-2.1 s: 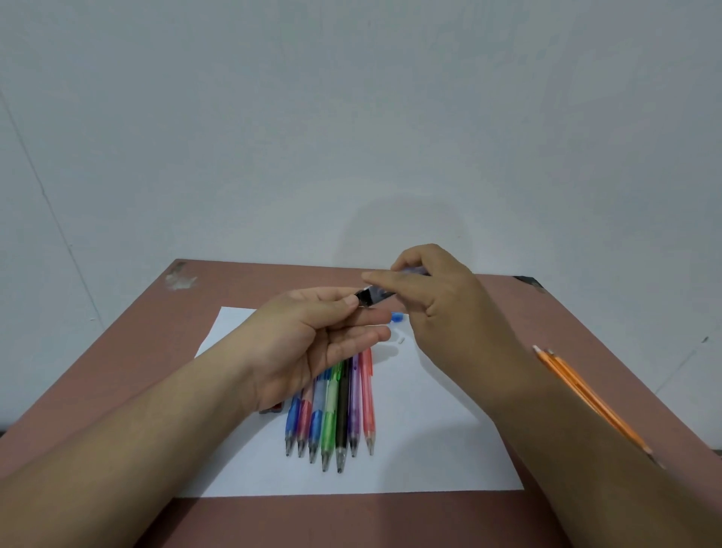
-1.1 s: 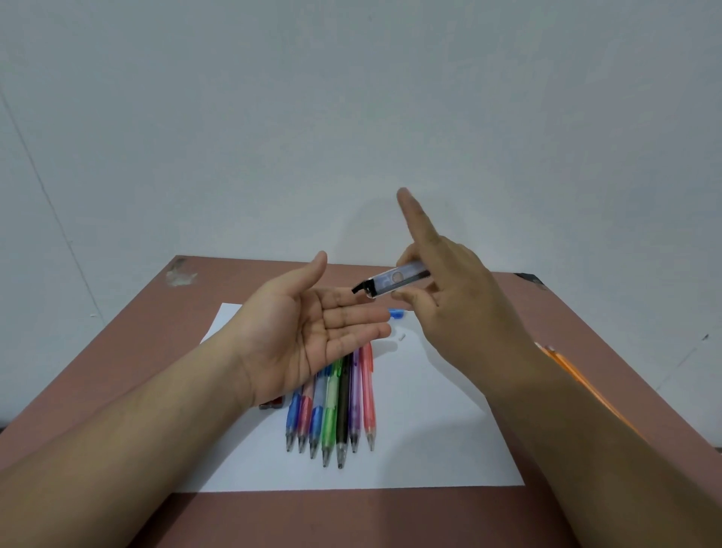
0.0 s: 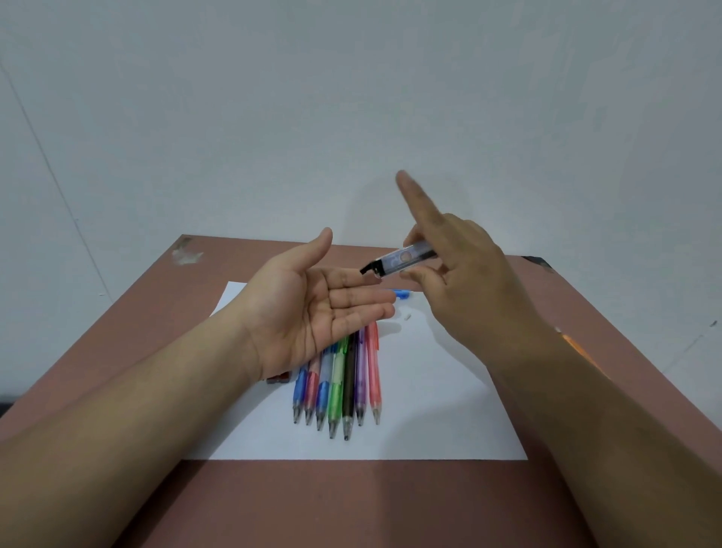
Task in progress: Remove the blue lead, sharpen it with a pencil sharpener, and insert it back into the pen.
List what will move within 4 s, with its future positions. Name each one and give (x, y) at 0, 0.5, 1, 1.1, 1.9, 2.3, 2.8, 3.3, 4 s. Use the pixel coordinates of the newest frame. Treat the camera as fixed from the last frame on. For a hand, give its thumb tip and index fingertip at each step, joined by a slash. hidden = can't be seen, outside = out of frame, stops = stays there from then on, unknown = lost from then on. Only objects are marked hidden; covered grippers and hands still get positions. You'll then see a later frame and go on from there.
left hand: (335, 235)/(379, 289) (330, 232)/(379, 285) (323, 226)/(381, 281) (325, 227)/(381, 280) (326, 228)/(377, 281) (329, 234)/(379, 281) (334, 242)/(366, 265) (366, 257)/(369, 251) (366, 252)/(369, 263)
right hand: (420, 261)/(395, 192) (419, 259)/(402, 176) (411, 266)/(362, 197) (422, 266)/(363, 225) (421, 264)/(372, 203) (429, 258)/(379, 223) (426, 252)/(388, 224) stops

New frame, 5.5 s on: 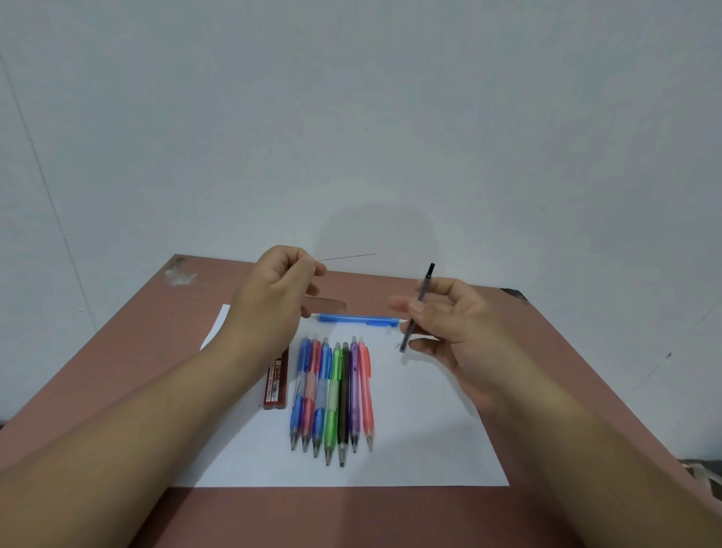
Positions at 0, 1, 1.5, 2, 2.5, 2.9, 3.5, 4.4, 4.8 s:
clear lead refill case with black cap: (417, 307) (413, 413) (412, 428) stops
light blue mechanical pencil: (352, 320) (352, 320) (352, 320) (352, 320) (372, 320) (342, 276) (344, 278) (346, 285) (345, 285)
thin pencil lead: (344, 258) (357, 285) (363, 300) (381, 289) (400, 277) (415, 268) (373, 283) (376, 285) (378, 286)
left hand: (303, 259)/(316, 268) (329, 270)/(328, 283) (351, 299)/(349, 304) (356, 290)/(355, 283) (362, 311)/(366, 307) (336, 279)/(340, 271) (343, 288)/(345, 279) (347, 293)/(345, 285) (347, 294)/(347, 285)
right hand: (408, 303)/(411, 287) (389, 397)/(382, 352) (377, 311)/(370, 301) (398, 283)/(391, 277) (432, 275)/(425, 272) (434, 272)/(429, 261) (398, 290)/(392, 275) (396, 296)/(393, 275) (394, 298)/(392, 274)

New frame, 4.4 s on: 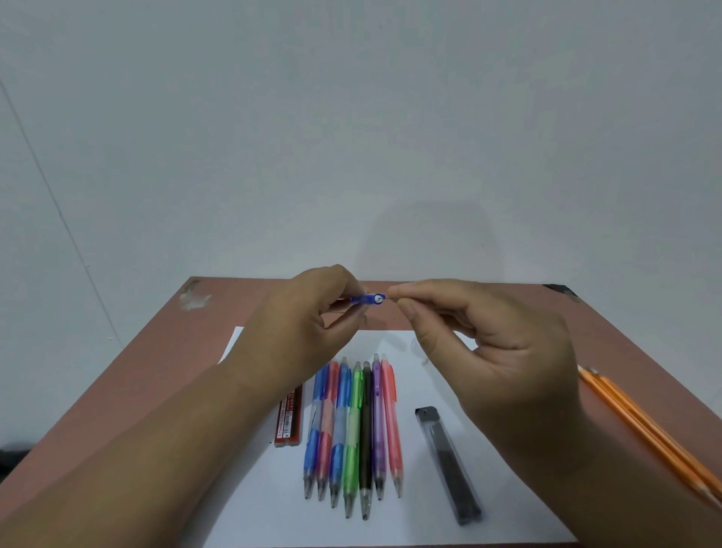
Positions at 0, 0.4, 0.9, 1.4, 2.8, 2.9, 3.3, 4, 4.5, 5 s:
light blue mechanical pencil: (355, 301) (356, 300) (358, 302) (360, 305) (344, 302) (346, 303) (348, 306) (361, 306) (338, 301) (339, 303)
tiny white pencil eraser: (428, 362) (428, 362) (428, 362) (428, 362) (415, 303) (415, 305) (410, 308) (415, 319) (396, 307) (398, 302)
clear cap of blue pencil: (415, 344) (415, 344) (415, 344) (415, 344) (415, 344) (415, 344) (415, 344) (415, 344) (415, 344) (411, 304)
left hand: (362, 308)/(359, 298) (362, 308)/(361, 297) (362, 309)/(362, 297) (367, 313)/(366, 301) (349, 308)/(354, 293) (350, 310)/(355, 293) (353, 311)/(358, 295) (350, 311)/(359, 300) (343, 305)/(347, 294) (349, 307)/(350, 296)
right hand: (415, 310)/(408, 285) (413, 313)/(407, 284) (417, 306)/(407, 286) (410, 307)/(407, 271) (427, 310)/(422, 314) (426, 310)/(420, 314) (421, 310)/(416, 317) (426, 315)/(422, 328) (421, 341)/(407, 326) (419, 303)/(415, 297)

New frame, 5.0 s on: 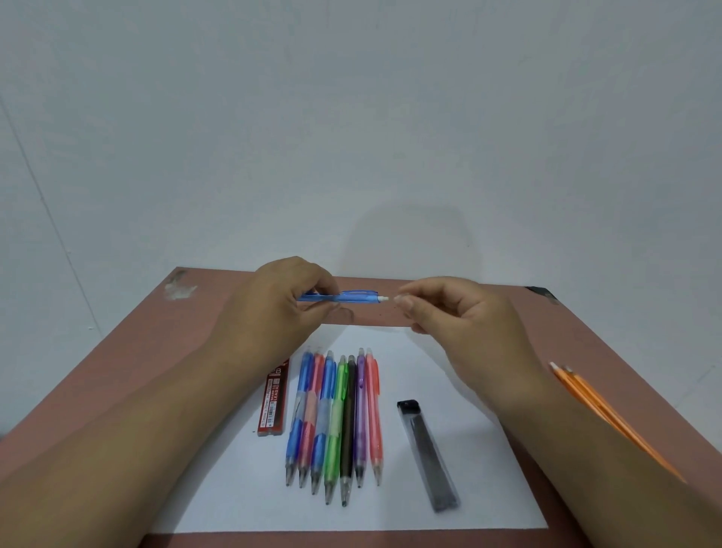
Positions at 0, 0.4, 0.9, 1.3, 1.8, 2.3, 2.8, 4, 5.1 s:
light blue mechanical pencil: (326, 297) (331, 299) (336, 299) (346, 300) (419, 294) (489, 300) (492, 301) stops
clear cap of blue pencil: (397, 299) (395, 294) (398, 292) (405, 287) (471, 262) (552, 268) (557, 268) (565, 269) (567, 269)
left hand: (336, 301)/(337, 290) (337, 302)/(339, 290) (342, 302)/(344, 289) (355, 308)/(353, 294) (407, 301)/(400, 307) (363, 253)/(428, 337) (371, 260)/(438, 347) (373, 269)/(438, 343) (372, 269)/(438, 342)
right hand: (404, 299)/(401, 293) (403, 300)/(398, 290) (407, 296)/(405, 288) (411, 292)/(407, 283) (456, 258)/(429, 265) (539, 259)/(529, 285) (545, 261)/(534, 291) (552, 260)/(540, 292) (553, 261)/(541, 293)

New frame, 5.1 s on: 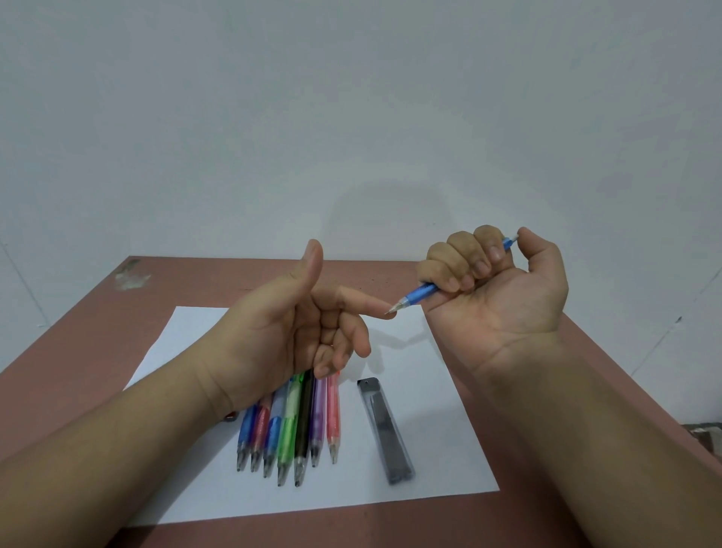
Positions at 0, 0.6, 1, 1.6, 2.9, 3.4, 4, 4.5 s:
light blue mechanical pencil: (453, 273) (453, 274) (452, 274) (454, 273) (444, 279) (439, 282) (433, 287) (404, 276)
clear cap of blue pencil: (516, 237) (514, 238) hidden hidden hidden hidden hidden (441, 228)
left hand: (318, 244)/(393, 318) (317, 244)/(392, 319) (317, 244)/(390, 318) (319, 248)/(392, 317) (369, 346)/(370, 318) (371, 340)/(362, 343) (374, 337)/(363, 342) (369, 340)/(354, 338)
right hand: (506, 231)/(494, 264) (505, 232)/(492, 264) (502, 235)/(494, 263) (502, 236)/(495, 263) (495, 235)/(487, 267) (490, 235)/(483, 268) (485, 236)/(476, 273) (394, 255)/(383, 232)

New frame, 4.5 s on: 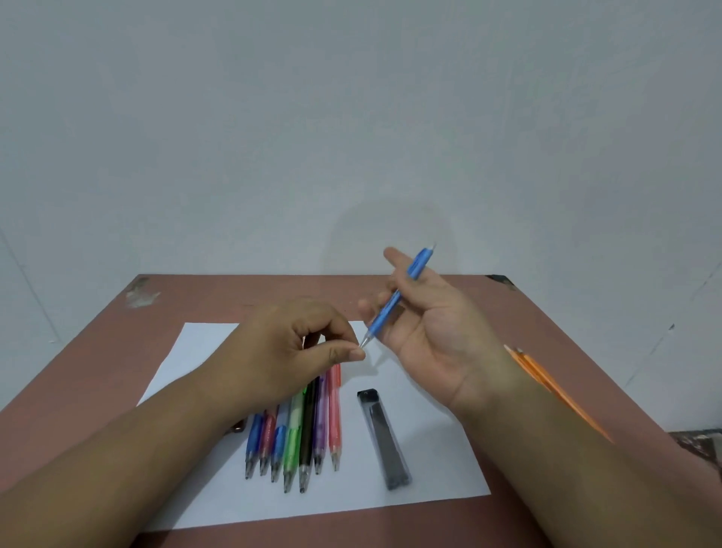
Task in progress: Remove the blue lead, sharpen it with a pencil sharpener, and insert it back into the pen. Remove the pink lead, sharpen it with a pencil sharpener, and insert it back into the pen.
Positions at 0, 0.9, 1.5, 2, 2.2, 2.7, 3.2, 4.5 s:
light blue mechanical pencil: (397, 295) (584, 363) (563, 378) (547, 386) (545, 386) (535, 371) stops
clear cap of blue pencil: (433, 246) (540, 332) (526, 350) (510, 350) stops
pink mechanical pencil: (335, 410) (335, 410) (335, 410) (335, 410) (335, 410) (335, 410) (335, 410) (310, 304)
clear cap of pink pencil: hidden hidden (335, 349) (335, 349) (335, 349) (335, 349) (335, 349) (329, 239)
left hand: (367, 354)/(353, 352) (550, 423)/(529, 372) (578, 446)/(559, 386) (549, 439)/(524, 387) (540, 434)/(525, 379) (463, 433)/(454, 366) (283, 423)/(297, 365) (319, 288)/(330, 301)
right hand: (390, 272)/(379, 251) (577, 355)/(563, 357) (562, 374)/(566, 411) (541, 373)/(550, 412) (541, 377)/(546, 411) (530, 365)/(523, 386) (357, 421)/(347, 339) (292, 392)/(315, 215)

